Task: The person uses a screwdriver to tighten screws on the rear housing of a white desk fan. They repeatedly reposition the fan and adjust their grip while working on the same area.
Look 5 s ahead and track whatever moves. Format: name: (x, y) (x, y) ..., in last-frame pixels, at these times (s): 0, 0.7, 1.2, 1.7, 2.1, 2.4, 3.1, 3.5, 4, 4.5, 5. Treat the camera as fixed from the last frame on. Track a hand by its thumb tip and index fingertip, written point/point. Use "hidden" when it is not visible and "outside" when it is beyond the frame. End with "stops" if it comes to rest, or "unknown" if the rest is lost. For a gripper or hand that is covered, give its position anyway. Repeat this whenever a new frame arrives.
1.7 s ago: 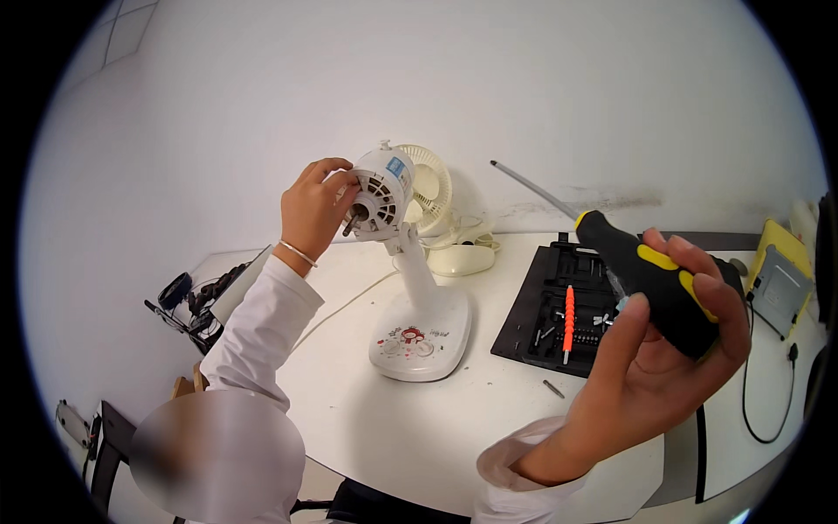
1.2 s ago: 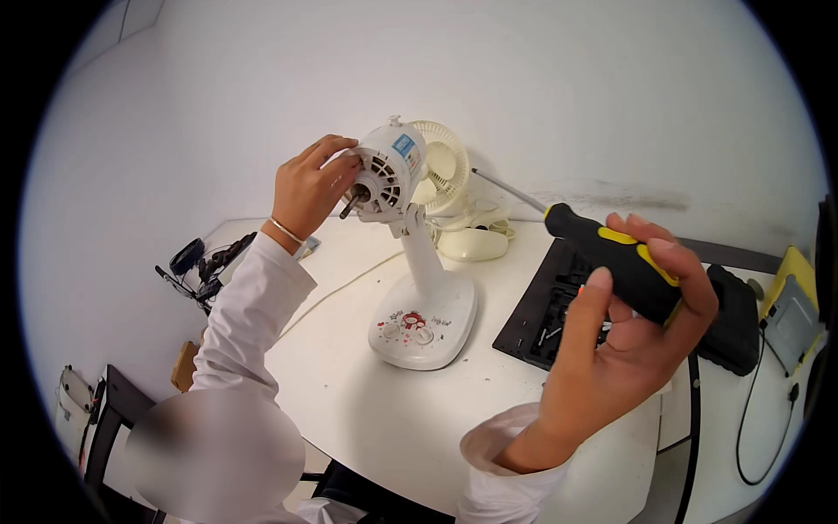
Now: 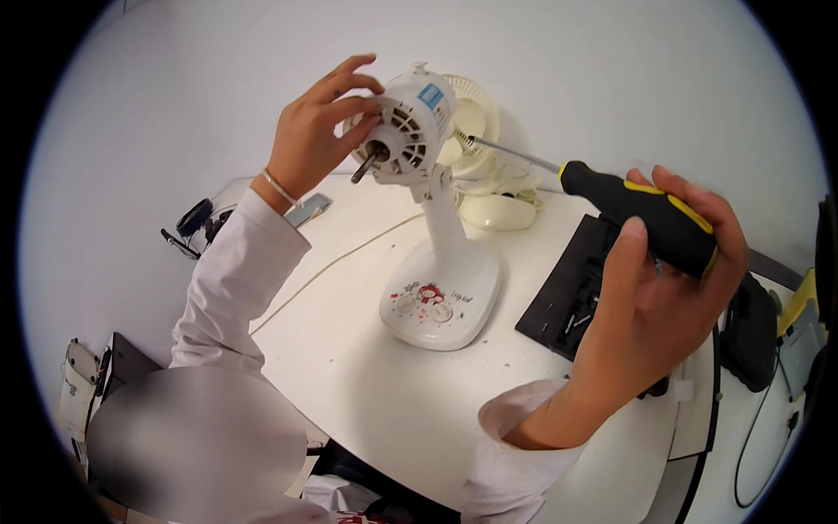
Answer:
black and yellow screwdriver: (611, 196) (584, 184) (614, 193) (613, 197) (627, 201) (637, 204) (643, 201) (634, 201) (636, 201) (637, 204) (630, 203)
white desk fan without blades: (440, 214) (420, 215) (406, 213) (404, 212) (404, 211) (405, 213) stops
left hand: (370, 117)/(372, 116) (380, 116)/(379, 112) (385, 111)/(384, 107) (385, 113)/(385, 108) (385, 116)/(383, 114) (385, 114)/(383, 114) (388, 116)/(389, 114) (390, 116)/(388, 113) (386, 117)/(386, 110) (395, 116)/(406, 84) (394, 115)/(400, 88)
right hand: (634, 218)/(693, 183) (635, 225)/(707, 187) (684, 267)/(754, 226) (675, 265)/(758, 227) (691, 270)/(764, 236) (702, 275)/(766, 237) (699, 263)/(762, 230) (696, 256)/(753, 222) (692, 259)/(753, 222) (697, 253)/(752, 222) (691, 249)/(747, 216)

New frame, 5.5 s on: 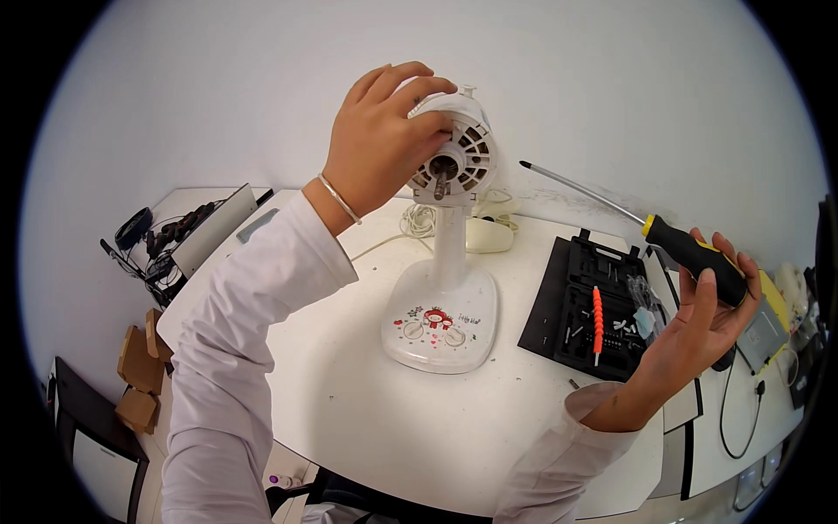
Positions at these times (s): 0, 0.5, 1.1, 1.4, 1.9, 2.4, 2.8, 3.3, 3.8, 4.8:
black and yellow screwdriver: (669, 240) (670, 240) (670, 238) (665, 238) (662, 237) (665, 238) (667, 239) (665, 240) (669, 248) (624, 236)
white desk fan without blades: (449, 236) (450, 237) (449, 237) (450, 237) (450, 236) (450, 236) (451, 235) (445, 235) (434, 231) (428, 199)
left hand: (438, 133)/(439, 128) (435, 134)/(431, 137) (441, 130)/(442, 129) (440, 130)/(440, 127) (440, 131)/(438, 129) (440, 130)/(439, 130) (438, 131)/(440, 130) (451, 126)/(454, 102) (450, 138)/(456, 108) (451, 190)/(423, 117)
right hand: (710, 269)/(738, 246) (712, 269)/(739, 249) (707, 268)/(738, 248) (705, 264)/(733, 244) (702, 259)/(728, 240) (703, 261)/(728, 243) (704, 261)/(729, 243) (710, 277)/(741, 251) (710, 301)/(760, 274) (659, 297)/(728, 275)

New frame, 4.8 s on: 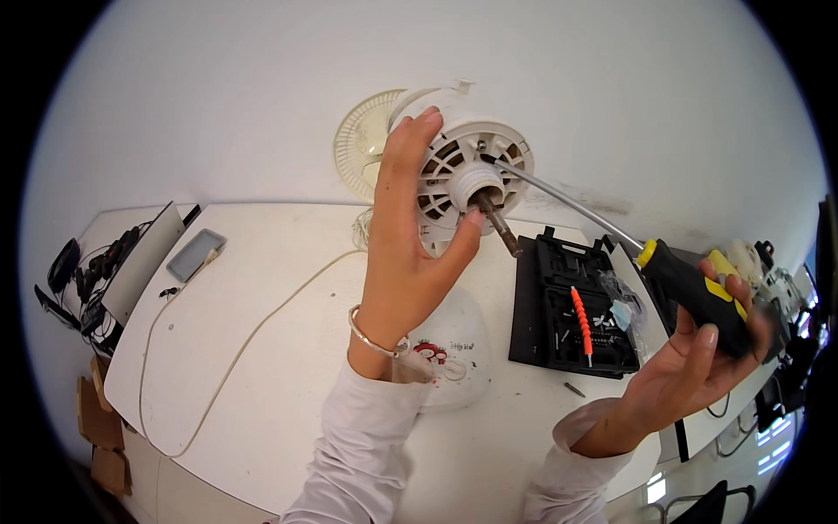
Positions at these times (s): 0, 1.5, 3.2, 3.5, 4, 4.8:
black and yellow screwdriver: (665, 270) (667, 291) (664, 291) (663, 289) (660, 286) (680, 299)
white desk fan without blades: (443, 231) (445, 231) (501, 182) stops
left hand: (465, 215)/(437, 119) (467, 216)/(438, 118) (470, 208)/(480, 156) (472, 210)/(482, 156) (472, 214)/(479, 155) (462, 212)/(488, 157)
right hand: (703, 329)/(754, 306) (709, 404)/(795, 355) (687, 370)/(736, 362) (684, 367)/(735, 364) (689, 354)/(722, 374) (701, 368)/(735, 391)

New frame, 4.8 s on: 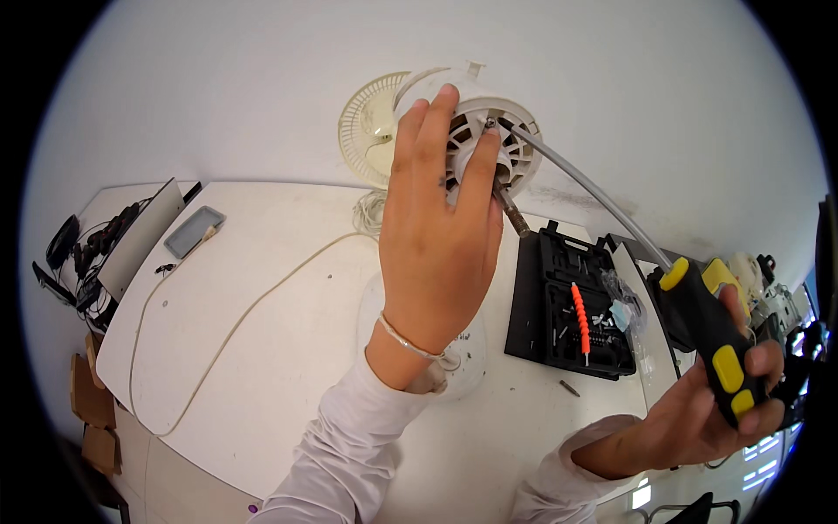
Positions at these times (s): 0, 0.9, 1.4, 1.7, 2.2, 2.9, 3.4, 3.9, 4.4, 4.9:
black and yellow screwdriver: (689, 300) (674, 285) (667, 293) (663, 296) (646, 307) (649, 297) (664, 323) (658, 298) (668, 313) (661, 302)
right hand: (708, 374)/(738, 400) (693, 354)/(732, 383) (668, 389)/(712, 421) (663, 434)/(712, 441) (640, 429)/(700, 462) (649, 442)/(715, 452) (663, 460)/(713, 451) (664, 422)/(704, 429) (670, 437)/(707, 435) (663, 437)/(704, 434)

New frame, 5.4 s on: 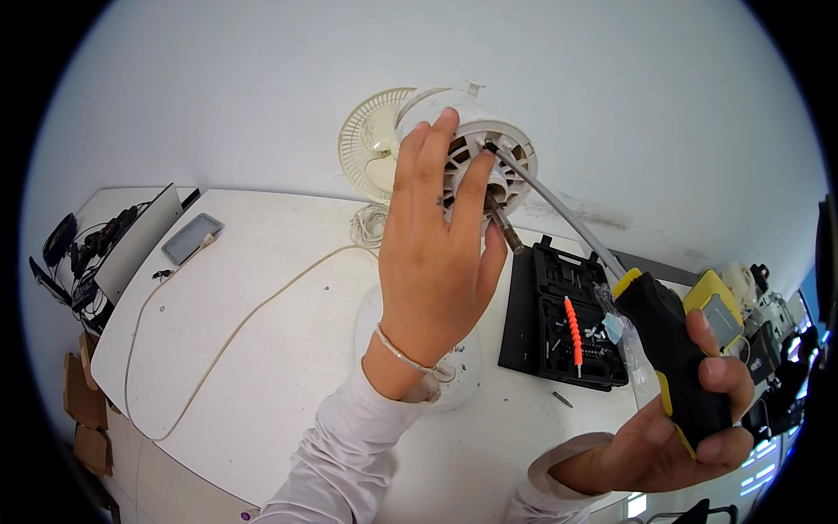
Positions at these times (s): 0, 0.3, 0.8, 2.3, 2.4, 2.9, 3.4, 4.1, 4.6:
black and yellow screwdriver: (646, 310) (644, 311) (632, 321) (624, 289) (628, 308) (581, 320) (605, 311) (576, 343) (584, 331)
white desk fan without blades: (508, 189) (507, 189) (507, 189) (428, 245) stops
left hand: (478, 220)/(485, 163) (480, 221)/(486, 161) (481, 222)/(489, 161) (580, 359)/(649, 344) (608, 365)/(676, 359) (569, 377)/(640, 369) (606, 377)/(664, 345) (568, 353)/(627, 313) (578, 357)/(626, 312)
right hand: (651, 431)/(694, 431) (648, 428)/(695, 425) (629, 453)/(700, 432) (639, 464)/(718, 523) (653, 410)/(714, 477) (552, 503)/(660, 515) (554, 477)/(645, 521) (508, 464)/(601, 486) (531, 456)/(623, 487)

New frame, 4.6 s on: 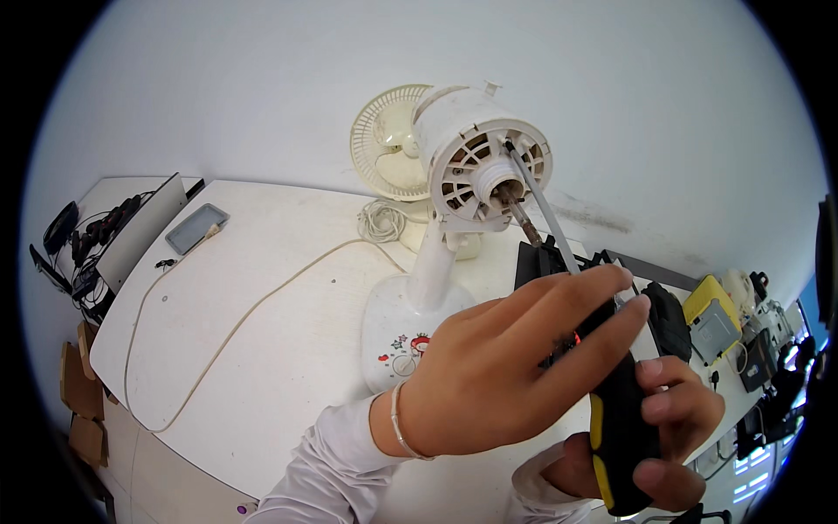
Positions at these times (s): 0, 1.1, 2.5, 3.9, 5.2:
black and yellow screwdriver: (597, 322) (579, 325) (576, 325) (653, 293) (667, 85)
white desk fan without blades: (443, 238) (443, 238) (443, 238) (460, 240) (450, 258)
left hand: (588, 348)/(636, 305) (590, 347)/(630, 303) (588, 344)/(626, 300) (463, 184)/(459, 138) (502, 147)/(501, 110)
right hand: (547, 443)/(636, 470) (529, 452)/(580, 466) (531, 450)/(573, 474) (679, 377)/(708, 369) unknown

